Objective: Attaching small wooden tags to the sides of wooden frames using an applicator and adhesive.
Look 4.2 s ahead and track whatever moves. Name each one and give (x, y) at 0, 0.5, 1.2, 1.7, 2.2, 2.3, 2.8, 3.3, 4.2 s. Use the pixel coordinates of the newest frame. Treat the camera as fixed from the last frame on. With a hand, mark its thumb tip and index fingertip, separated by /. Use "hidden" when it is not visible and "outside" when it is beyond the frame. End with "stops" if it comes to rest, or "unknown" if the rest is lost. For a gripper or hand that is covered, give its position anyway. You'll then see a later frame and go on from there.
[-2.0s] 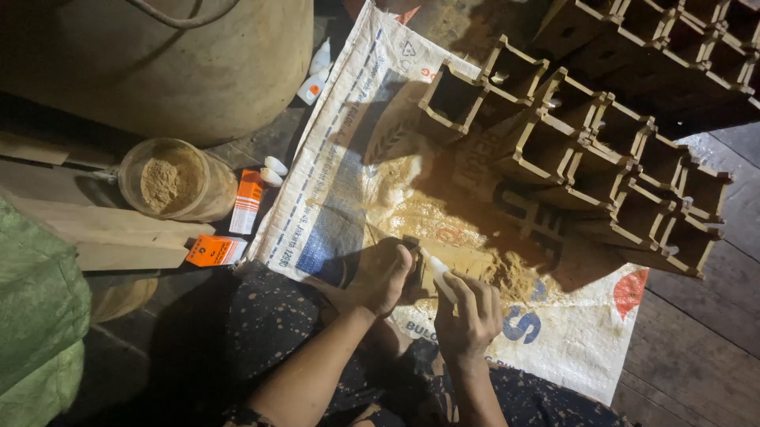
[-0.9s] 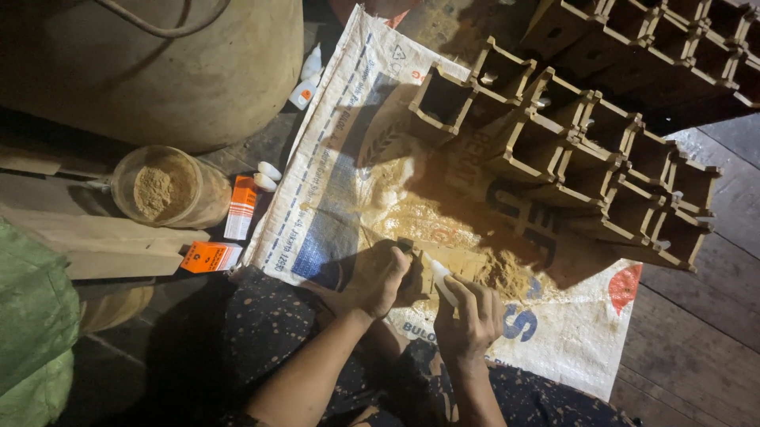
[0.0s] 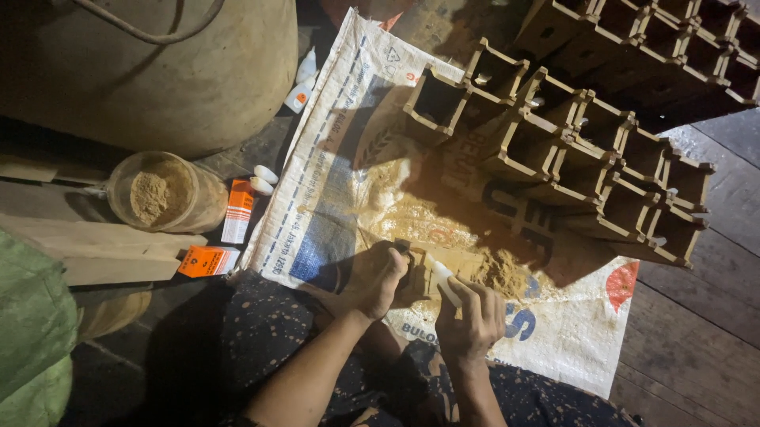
grooved wooden box frame: (427, 274) (428, 274) (429, 274) (430, 274) (432, 275) (432, 275) (433, 275) (435, 275) (438, 259)
white glue applicator bottle: (445, 281) (455, 283) (464, 285) (470, 285) (478, 289) (478, 289) (486, 290) (491, 290) (551, 289)
left hand: (409, 255)/(393, 282) (395, 249)/(383, 270) (401, 250)/(391, 273) (393, 250)/(393, 270) (404, 250)/(388, 280) (401, 250)/(388, 275) (398, 249)/(394, 276) (401, 249)/(391, 284) (437, 284)/(423, 268)
right hand: (445, 281)/(451, 283) (454, 282)/(459, 284) (465, 283)/(470, 287) (469, 284)/(477, 289) (477, 285)/(484, 293) (478, 287)/(484, 293) (482, 287)/(491, 292) (485, 288)/(497, 294) (535, 297)/(568, 301)

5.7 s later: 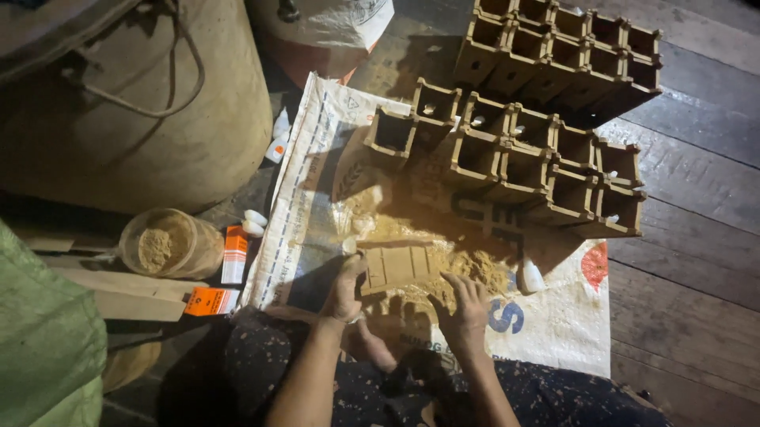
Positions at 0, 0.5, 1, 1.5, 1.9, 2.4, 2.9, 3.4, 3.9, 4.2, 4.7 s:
grooved wooden box frame: (397, 267) (406, 269) (408, 268) (412, 274) (366, 233) (362, 232) (393, 248) (401, 257) (407, 263) stops
left hand: (366, 259)/(384, 261) (362, 249)/(387, 247) (372, 261)/(394, 260) (398, 280)/(382, 283) (351, 231)/(351, 244) (340, 238)/(341, 250) (387, 239)/(387, 237) (379, 247)/(378, 260) (388, 253)/(384, 271) (389, 257)/(387, 272) (389, 259)/(384, 275)
right hand: (431, 295)/(444, 275) (428, 290)/(442, 283) (431, 297)/(440, 284) (459, 259)/(444, 274) (458, 267)/(471, 250) (383, 276)/(393, 244) (452, 279)/(466, 251) (448, 275)/(450, 270) (427, 285)/(438, 269) stops

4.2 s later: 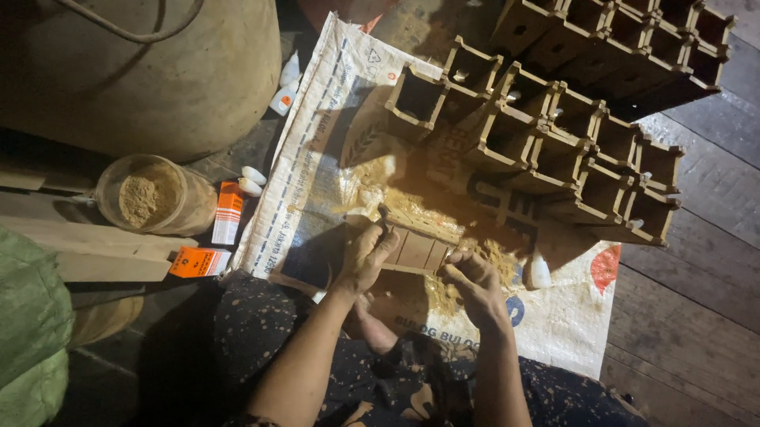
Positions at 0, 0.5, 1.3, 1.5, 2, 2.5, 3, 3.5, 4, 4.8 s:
left hand: (396, 237)/(392, 252) (396, 240)/(388, 255) (391, 226)/(389, 214) (390, 231)/(384, 219) (383, 232)/(388, 228) (388, 225)/(387, 209) (383, 224)/(382, 209) (379, 227)/(377, 215) (384, 225)/(385, 213) (384, 223)/(394, 230)
right hand: (439, 270)/(448, 259) (436, 273)/(450, 261) (466, 267)/(467, 266) (438, 255)/(438, 259) (413, 272)/(421, 254) (433, 269)/(436, 257) (459, 265)/(460, 271) (419, 269)/(429, 252) (437, 268)/(437, 262) (401, 264)/(403, 259)

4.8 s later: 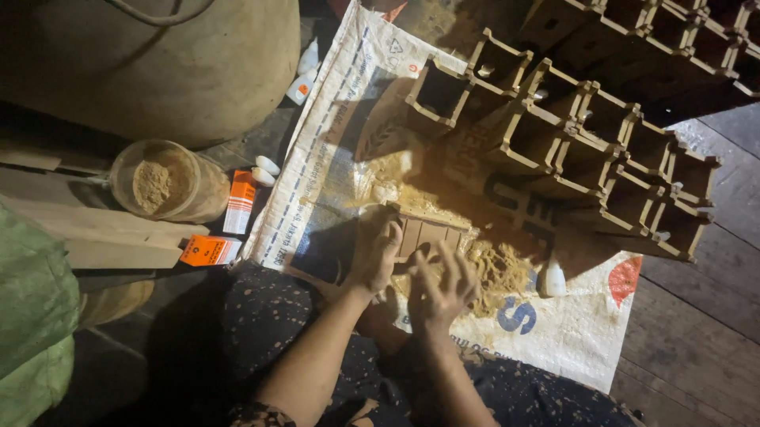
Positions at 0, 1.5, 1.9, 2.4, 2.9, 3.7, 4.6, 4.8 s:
left hand: (400, 220)/(408, 227) (401, 228)/(403, 245) (398, 221)/(396, 244) (404, 221)/(398, 248) (401, 219)/(399, 246) (394, 215)/(393, 249) (389, 228)/(400, 222) (389, 228)/(402, 216)
right hand: (414, 262)/(416, 256) (420, 250)/(421, 252) (411, 270)/(422, 249) (395, 277)/(402, 257) (398, 283)/(401, 265) (410, 281)/(421, 251) (450, 266)/(466, 250) (456, 271)/(471, 252)

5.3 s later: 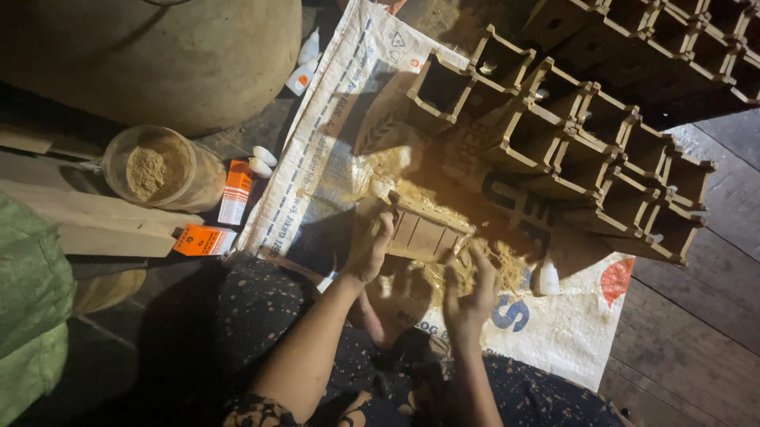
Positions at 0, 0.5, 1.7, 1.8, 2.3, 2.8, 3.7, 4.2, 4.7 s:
left hand: (402, 209)/(408, 194) (394, 205)/(407, 194) (384, 212)/(405, 212) (383, 213)/(405, 216) (388, 215)/(389, 243) (391, 219)/(402, 240) (386, 216)/(399, 239) (387, 217)/(395, 245) (397, 222)/(406, 241)
right hand: (448, 266)/(474, 244) (402, 272)/(413, 252) (467, 269)/(466, 273) (470, 266)/(470, 271) (397, 264)/(397, 256) (394, 270)/(397, 256) (467, 269)/(465, 278) (399, 257)/(403, 257) (409, 245)/(422, 247)

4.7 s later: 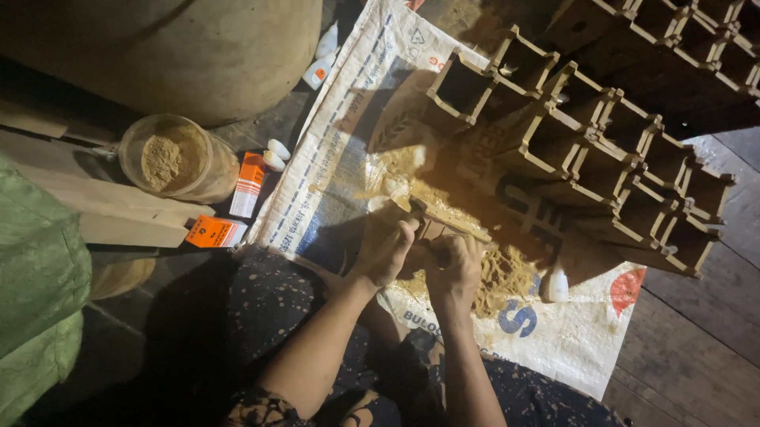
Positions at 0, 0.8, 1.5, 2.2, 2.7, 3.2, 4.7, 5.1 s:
white glue applicator bottle: (558, 285) (558, 285) (558, 285) (558, 285) (555, 285) (562, 293) (430, 287) (428, 287)
left hand: (410, 225)/(418, 243) (391, 221)/(412, 208) (398, 222)/(411, 215) (399, 207)/(420, 199) (398, 214)/(420, 189) (394, 218)/(429, 216) (399, 218)/(397, 246) (403, 216)/(401, 244)
right hand: (421, 248)/(434, 250) (486, 276)/(486, 264) (479, 274)/(501, 253) (436, 275)/(445, 268) (546, 290)/(563, 288) (552, 298)/(557, 290) (428, 295)/(444, 281) (427, 292)/(435, 281)

